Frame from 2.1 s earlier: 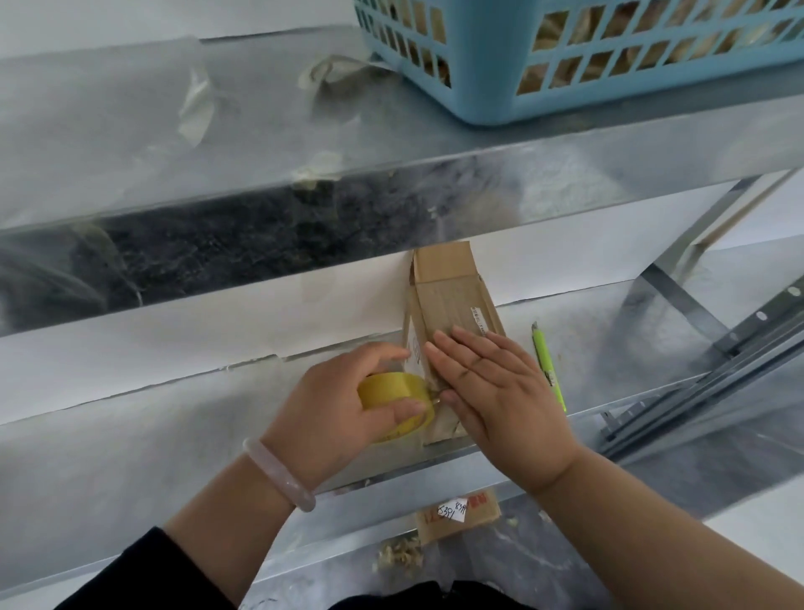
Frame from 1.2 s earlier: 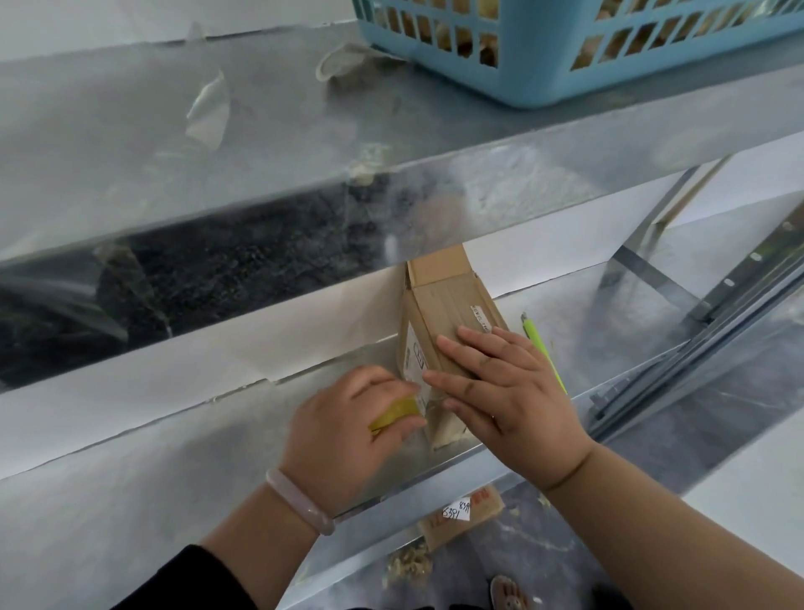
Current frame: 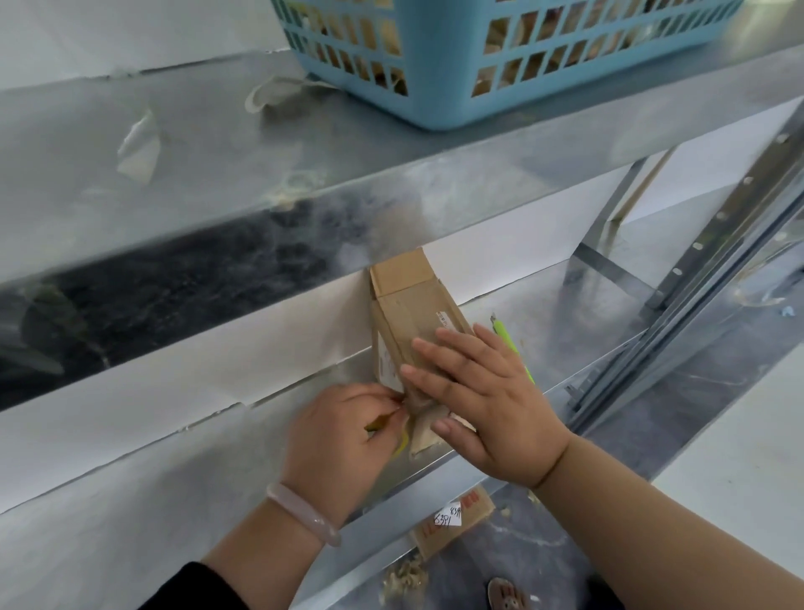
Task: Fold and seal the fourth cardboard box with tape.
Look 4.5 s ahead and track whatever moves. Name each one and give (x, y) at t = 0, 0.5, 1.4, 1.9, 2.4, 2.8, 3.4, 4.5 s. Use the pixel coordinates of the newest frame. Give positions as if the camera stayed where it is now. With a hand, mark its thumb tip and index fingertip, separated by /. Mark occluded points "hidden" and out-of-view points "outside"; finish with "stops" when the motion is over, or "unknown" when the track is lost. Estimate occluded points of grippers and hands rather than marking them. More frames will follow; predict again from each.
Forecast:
yellow tape roll: (383, 433) (381, 449) (379, 441) (397, 440) (400, 438) (404, 435) (402, 437) (335, 419)
green utility knife: (507, 343) (505, 346) (472, 361) (443, 393) (435, 417) (435, 413) (433, 410) (543, 360)
left hand: (404, 411)/(406, 408) (401, 423)/(397, 416) (397, 420)/(396, 408) (412, 403)/(414, 400) (420, 400)/(414, 389) (424, 399)/(419, 388) (422, 398)/(419, 392) (350, 408)/(350, 404)
right hand: (433, 408)/(408, 361) (521, 371)/(518, 360) (450, 379)/(456, 371) (466, 428)/(452, 378) (472, 486)/(440, 414) (479, 478)/(455, 396) (485, 480)/(449, 388) (554, 388)/(548, 354)

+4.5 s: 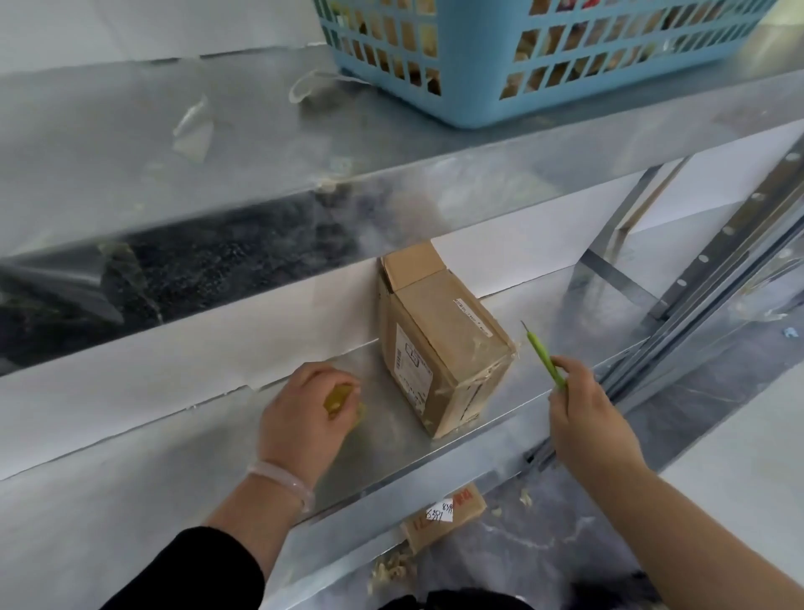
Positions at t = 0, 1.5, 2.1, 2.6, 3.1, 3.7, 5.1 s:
small brown cardboard box: (442, 342) (455, 337) (444, 334) (448, 334) (446, 335) (446, 336) (463, 354)
yellow tape roll: (340, 402) (355, 426) (346, 426) stops
green utility knife: (545, 360) hidden (563, 365) stops
left hand: (356, 394)/(356, 389) (372, 424)/(339, 392) (457, 354)/(418, 345) (443, 353)/(433, 342) (440, 354)/(410, 347) (460, 363)/(409, 339) (382, 399)/(406, 379)
right hand: (554, 387)/(551, 354) (514, 345)/(480, 319) (463, 356)/(452, 351) (481, 333)/(471, 362) (486, 322)/(459, 352) (476, 344)/(449, 329) (534, 388)/(530, 321)

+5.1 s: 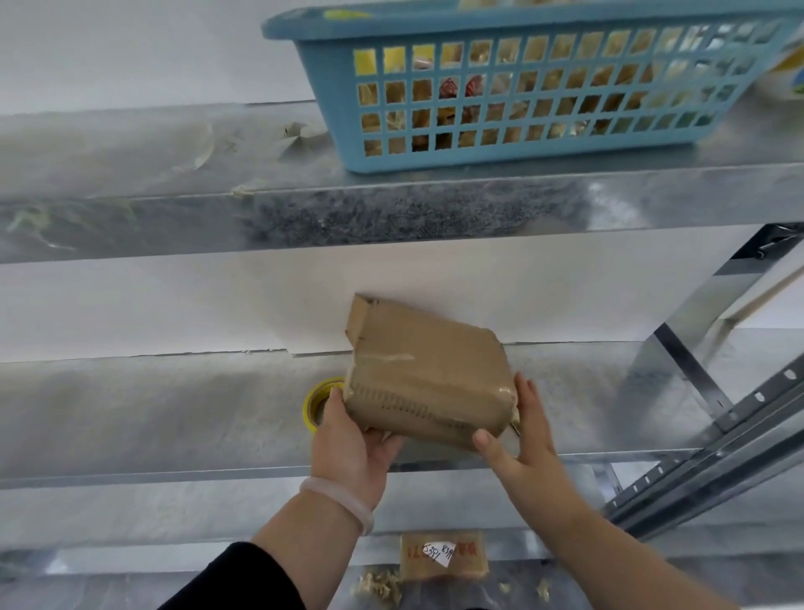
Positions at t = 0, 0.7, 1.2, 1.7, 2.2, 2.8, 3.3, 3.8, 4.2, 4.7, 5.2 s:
small brown cardboard box: (430, 374) (440, 398) (432, 395) (435, 379) stops
left hand: (347, 386)/(376, 379) (382, 379)/(372, 351) (383, 355)/(381, 354) (389, 335)/(395, 322) (403, 355)/(392, 332) (428, 371)/(428, 357) (406, 348)/(362, 322) (399, 350)/(372, 322) (399, 339)/(388, 329) (396, 345)/(403, 339) (409, 343)/(397, 329)
right hand: (472, 424)/(510, 367) (494, 376)/(500, 346) (488, 345)/(474, 356) (486, 336)/(488, 336) (452, 360)/(470, 315) (442, 349)/(462, 314) (457, 345)/(484, 331) (471, 347)/(491, 330) (466, 337)/(468, 339) (472, 341)/(467, 340) (465, 339)/(468, 325)

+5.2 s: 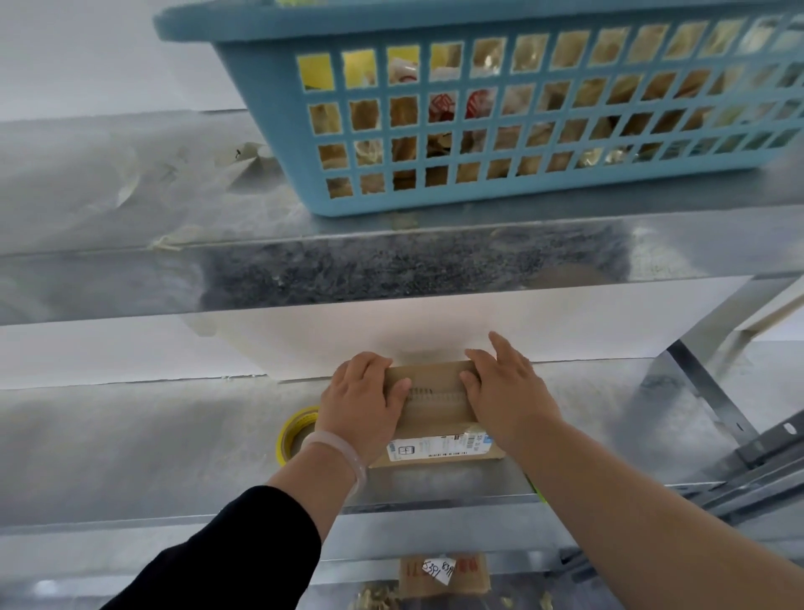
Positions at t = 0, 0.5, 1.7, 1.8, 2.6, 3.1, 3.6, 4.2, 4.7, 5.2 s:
small brown cardboard box: (435, 414) (437, 415) (436, 420) (435, 420) (432, 418) (433, 437) (426, 424) (420, 453) (411, 441) (422, 431)
left hand: (402, 374)/(390, 356) (393, 383)/(398, 369) (403, 413)/(381, 361) (406, 415)/(383, 360) (378, 411)/(376, 381) (391, 439)/(363, 401) (366, 459)/(349, 400) (330, 421)/(342, 426) (361, 457)/(365, 439) (366, 458)/(348, 428)
right hand: (465, 367)/(468, 349) (475, 380)/(470, 337) (469, 397)/(484, 349) (468, 395)/(483, 349) (483, 392)/(489, 359) (490, 427)/(511, 389) (494, 455)/(507, 392) (510, 402)/(502, 433) (467, 440)/(484, 432) (523, 395)/(514, 440)

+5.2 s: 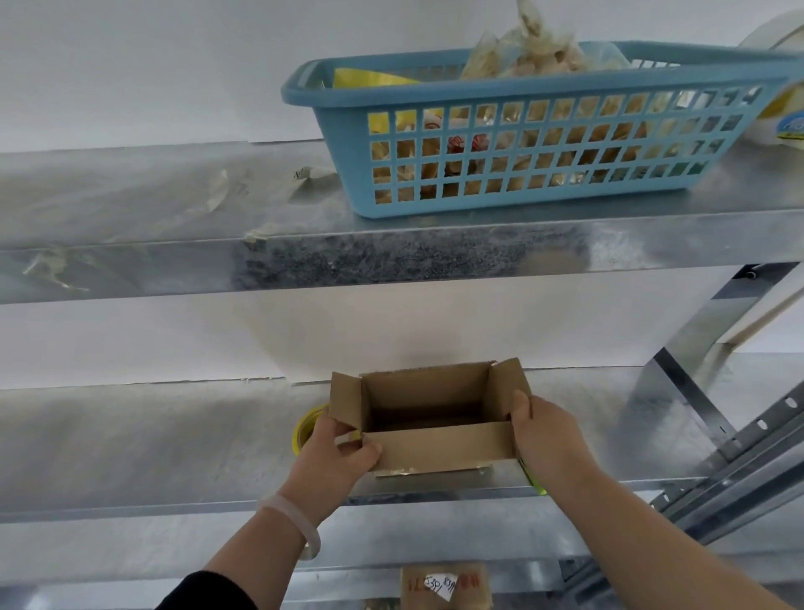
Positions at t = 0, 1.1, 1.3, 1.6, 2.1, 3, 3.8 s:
small brown cardboard box: (430, 420) (295, 420) (160, 456) outside outside outside outside
left hand: (379, 443)/(363, 417) (176, 422)/(189, 413) (12, 489)/(32, 469) outside outside outside outside
right hand: (520, 388)/(512, 428) (389, 377)/(384, 391) (262, 403)/(260, 412) outside outside outside outside

